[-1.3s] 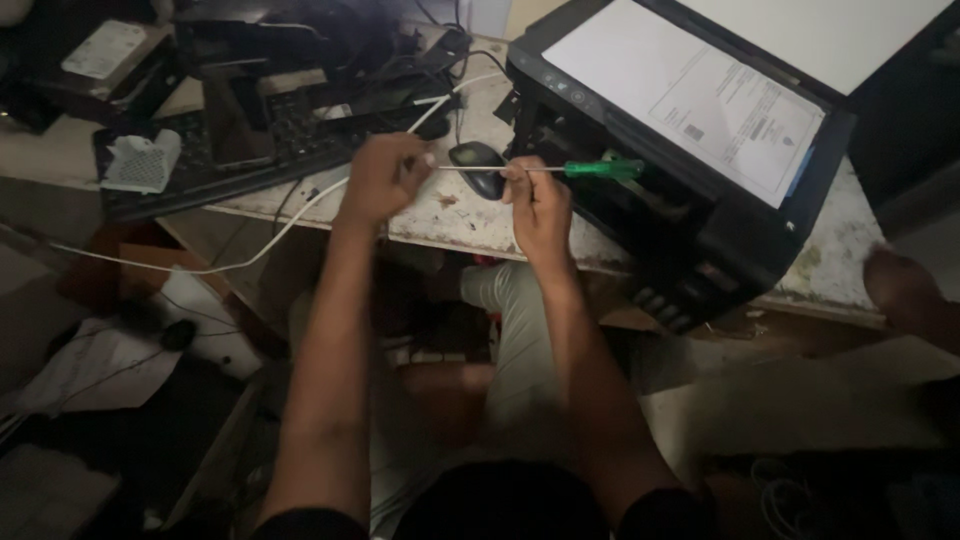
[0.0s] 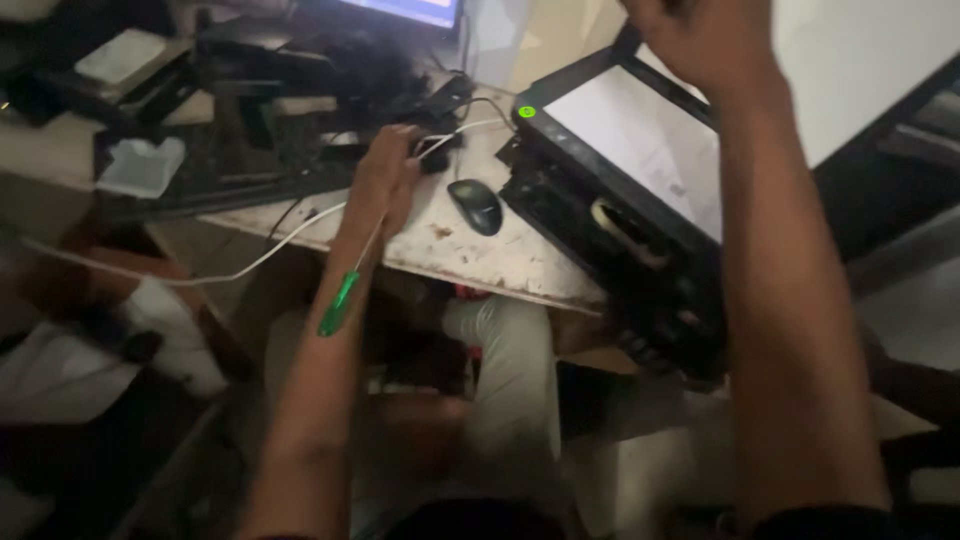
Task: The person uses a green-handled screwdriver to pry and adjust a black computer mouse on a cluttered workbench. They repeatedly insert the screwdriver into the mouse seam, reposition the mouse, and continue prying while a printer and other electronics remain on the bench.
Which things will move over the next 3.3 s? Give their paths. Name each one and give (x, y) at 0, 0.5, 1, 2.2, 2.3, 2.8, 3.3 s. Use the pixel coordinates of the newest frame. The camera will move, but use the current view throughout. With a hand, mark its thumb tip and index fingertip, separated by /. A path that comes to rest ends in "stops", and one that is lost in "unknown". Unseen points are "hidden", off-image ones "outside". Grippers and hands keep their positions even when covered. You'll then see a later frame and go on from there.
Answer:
green-handled screwdriver: (355, 270) (340, 265) stops
printed white paper sheet: (672, 153) (653, 153) stops
left hand: (414, 159)/(420, 131) (412, 158)/(418, 146) (417, 156)/(421, 152) stops
right hand: (626, 11)/(642, 15) (612, 134)/(641, 83) (613, 143)/(646, 90) (615, 140)/(648, 94) (617, 141)/(647, 93) (622, 137)/(635, 107) (601, 106)/(583, 84)

